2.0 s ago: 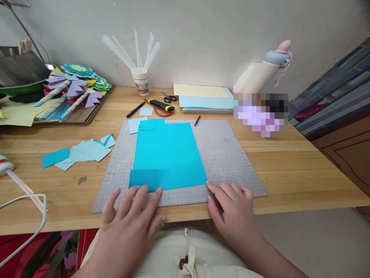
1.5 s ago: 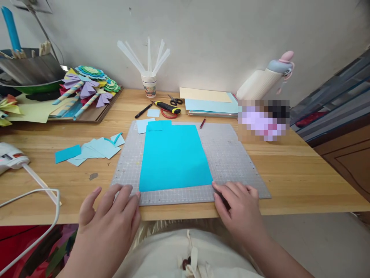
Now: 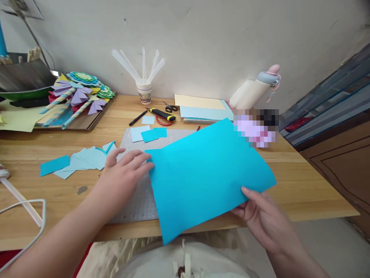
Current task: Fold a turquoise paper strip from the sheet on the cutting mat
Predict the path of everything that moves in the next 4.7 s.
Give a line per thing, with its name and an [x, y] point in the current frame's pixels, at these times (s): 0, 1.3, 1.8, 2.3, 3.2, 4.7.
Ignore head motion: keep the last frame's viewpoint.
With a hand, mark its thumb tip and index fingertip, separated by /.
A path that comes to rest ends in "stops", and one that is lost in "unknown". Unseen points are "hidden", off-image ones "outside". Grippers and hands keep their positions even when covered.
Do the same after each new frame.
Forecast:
large turquoise paper sheet: [205, 176] [200, 184] [199, 188] [202, 190] [197, 176] [200, 175]
left hand: [134, 172]/[152, 171] [164, 155]/[167, 149] [161, 158]/[167, 149] [161, 159]/[166, 149] [165, 156]/[167, 144] [164, 171]/[166, 156]
right hand: [241, 183]/[236, 174] [222, 146]/[223, 141] [224, 151]/[224, 145] [223, 154]/[225, 148] [226, 152]/[228, 145] [235, 175]/[236, 164]

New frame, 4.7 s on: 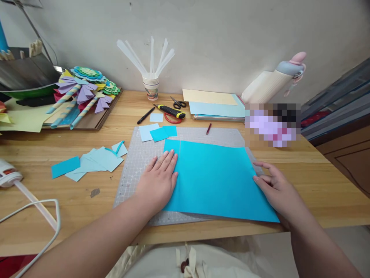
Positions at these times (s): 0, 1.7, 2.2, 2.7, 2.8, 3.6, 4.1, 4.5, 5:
large turquoise paper sheet: [217, 178] [233, 187] [243, 178] [232, 99] [226, 102] [212, 114] stops
long turquoise paper strip: hidden [172, 172] [171, 173] [171, 173] [171, 173] [167, 179] [169, 179] [188, 169] [194, 176]
left hand: [176, 172]/[178, 156] [173, 184]/[176, 166] [173, 187]/[174, 167] [170, 188]/[175, 169] [165, 191]/[172, 176] [158, 215]/[165, 212] [158, 200]/[146, 178] [180, 186]/[186, 178] [196, 210]/[197, 219]
right hand: [252, 176]/[252, 164] [275, 202]/[276, 190] [282, 175]/[275, 166] [250, 114]/[253, 106] [240, 114]/[243, 105] [169, 192]/[158, 176] [173, 176]/[171, 182] [200, 157]/[194, 165] [199, 155]/[183, 149]

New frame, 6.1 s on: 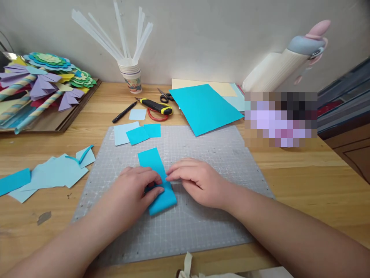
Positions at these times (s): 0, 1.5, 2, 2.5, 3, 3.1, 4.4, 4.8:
left hand: [163, 188]/[161, 190] [147, 219]/[172, 209] [147, 220]/[175, 204] [147, 220]/[175, 205] [147, 221]/[174, 206] [148, 220]/[175, 206] [155, 219]/[175, 208] [168, 217]/[176, 213]

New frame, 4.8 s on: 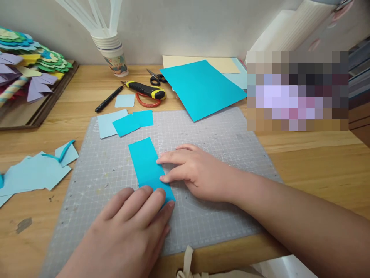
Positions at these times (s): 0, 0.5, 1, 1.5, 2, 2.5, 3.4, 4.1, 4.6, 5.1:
long turquoise paper strip: [149, 171] [151, 176] [149, 177] [145, 175] [148, 172] [144, 166] [147, 172] [150, 172] [161, 217] [162, 209]
left hand: [163, 218]/[174, 210] [140, 248]/[146, 236] [151, 213]/[161, 190] [156, 210]/[153, 187] [159, 179]/[163, 183] [160, 192]/[165, 199] [151, 190]/[156, 186] [129, 179]/[133, 189] [171, 226]/[179, 195] [140, 170]/[135, 172]
right hand: [174, 175]/[160, 184] [181, 172]/[162, 184] [175, 186]/[158, 181] [164, 189]/[159, 190] [177, 178]/[170, 179] [176, 185]/[170, 194] [171, 186]/[173, 191] [176, 173]/[179, 181] [182, 232]/[186, 243] [163, 207]/[176, 201]

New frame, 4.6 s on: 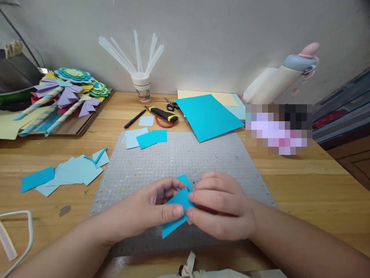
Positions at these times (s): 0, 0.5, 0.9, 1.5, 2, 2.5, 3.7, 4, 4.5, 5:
long turquoise paper strip: [178, 205] [179, 200] [187, 204] [181, 209] [181, 217] [183, 221] [195, 212] [183, 214] [180, 219] [192, 193]
left hand: [187, 206]/[189, 195] [167, 171]/[160, 174] [181, 179]/[176, 181] [165, 169]/[169, 169] [176, 186]/[172, 187] [174, 188]/[170, 195] [162, 185]/[159, 191] [173, 182]/[169, 187] [174, 184]/[167, 193] [169, 175]/[165, 177]
right hand: [192, 215]/[194, 223] [181, 195]/[187, 198] [184, 171]/[185, 176] [188, 175]/[181, 177] [183, 182]/[184, 185] [184, 185]/[185, 190] [196, 178]/[202, 186] [186, 181]/[187, 183] [187, 179]/[190, 187] [185, 178]/[175, 185]

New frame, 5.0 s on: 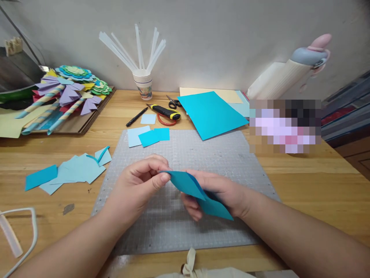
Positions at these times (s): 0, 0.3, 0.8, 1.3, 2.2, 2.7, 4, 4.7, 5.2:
long turquoise paper strip: [197, 193] [194, 183] [184, 171] [195, 171] [196, 172] [199, 174] [178, 184] [125, 213] [120, 217]
small turquoise paper square: hidden hidden hidden hidden hidden [165, 168] [155, 148] stops
left hand: [173, 174]/[169, 176] [174, 168]/[178, 159] [158, 166]/[162, 160] [163, 175]/[173, 164] [163, 175]/[170, 166] [158, 195]/[170, 174] [143, 168]/[146, 155] [96, 251]/[109, 250] [94, 258]/[111, 250]
right hand: [189, 177]/[179, 185] [193, 172]/[190, 161] [198, 163]/[194, 165] [211, 161]/[207, 160] [221, 161]/[223, 159] [226, 171]/[226, 166] [204, 167]/[201, 155] [195, 138]/[196, 135] [211, 131]/[204, 134]

